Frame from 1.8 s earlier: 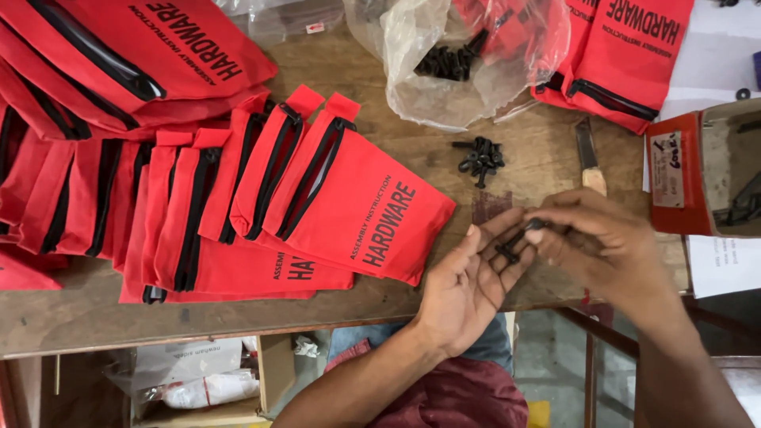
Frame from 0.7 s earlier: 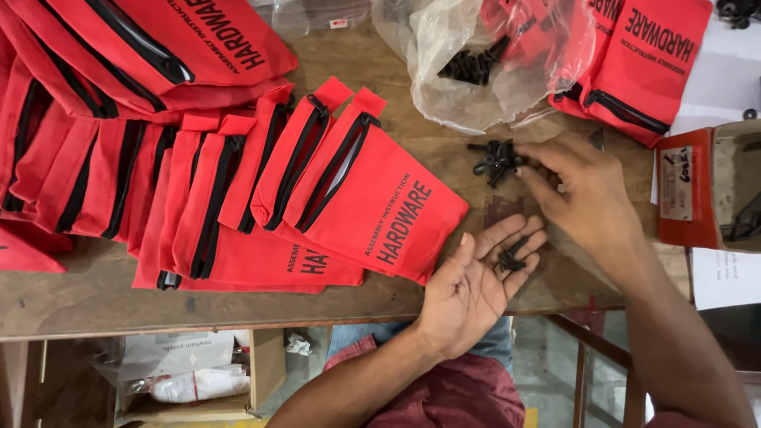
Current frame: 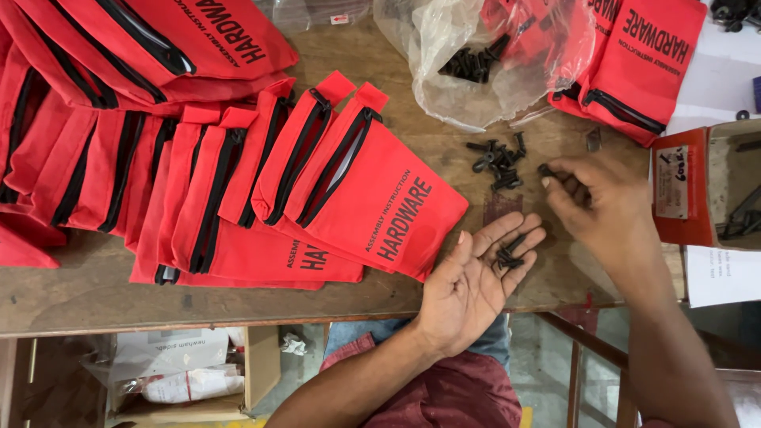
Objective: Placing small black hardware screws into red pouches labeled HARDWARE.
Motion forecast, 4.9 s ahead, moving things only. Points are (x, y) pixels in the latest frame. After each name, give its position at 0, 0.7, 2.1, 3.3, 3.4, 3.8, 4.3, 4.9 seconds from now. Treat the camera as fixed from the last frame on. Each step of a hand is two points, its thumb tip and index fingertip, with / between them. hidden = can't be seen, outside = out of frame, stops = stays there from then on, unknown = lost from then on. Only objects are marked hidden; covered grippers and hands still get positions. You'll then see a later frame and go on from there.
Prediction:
handful of small black screws: (509, 254) (513, 247) (516, 241) (514, 245) (514, 245) (512, 247) (522, 250) (534, 262)
left hand: (461, 231)/(521, 217) (462, 228)/(518, 209) (460, 226)/(519, 205) (456, 223)/(517, 201) (457, 223)/(516, 201) (457, 224)/(517, 203) (473, 230)/(528, 211) (485, 235)/(538, 220)
right hand: (551, 184)/(556, 165) (541, 238)/(543, 215) (540, 265)/(542, 237) (524, 279)/(527, 262) (531, 271)/(532, 256) (538, 263)/(527, 239) (721, 245)/(723, 226) outside

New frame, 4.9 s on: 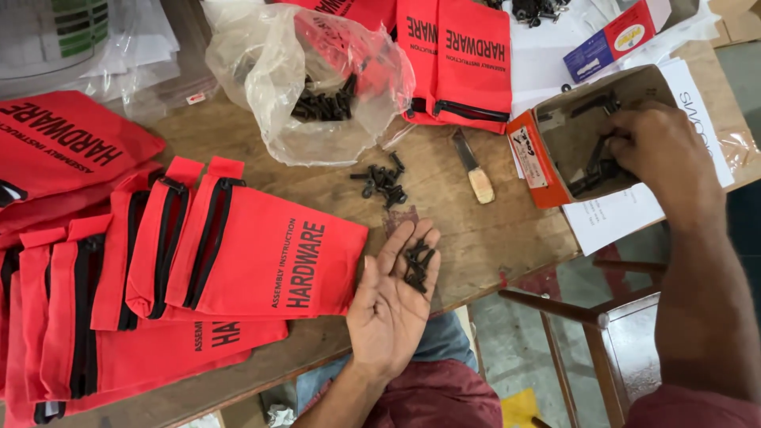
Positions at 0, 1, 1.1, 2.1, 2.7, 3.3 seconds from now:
handful of small black screws: (417, 265) (401, 262) (401, 263) (411, 305) (416, 307) (419, 300)
black hex key: hidden (402, 245) (403, 245) (411, 287) (420, 287) hidden
red HARDWARE zipper pouch: (473, 63) (473, 63) (473, 63) (453, 149) (437, 216) (436, 229)
left hand: (365, 258)/(411, 226) (355, 250)/(394, 222) (356, 251)/(396, 224) (366, 288)/(408, 262) (378, 297)/(410, 274) (396, 293)/(411, 276)
right hand: (612, 145)/(609, 125) (468, 142)/(469, 124) (470, 113)/(470, 97) (461, 190)/(465, 169) (432, 259)/(425, 246) (436, 267)/(435, 274)

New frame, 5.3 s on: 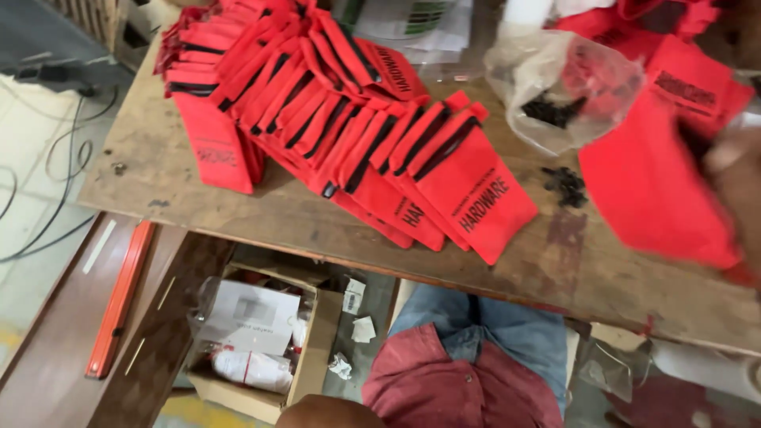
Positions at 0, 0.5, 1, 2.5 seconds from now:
red HARDWARE zipper pouch: (652, 188) (389, 56) (375, 101) (375, 101)
right hand: (665, 190)/(650, 182) (390, 24)/(406, 32) (564, 99)/(550, 96) (591, 256)/(588, 242)

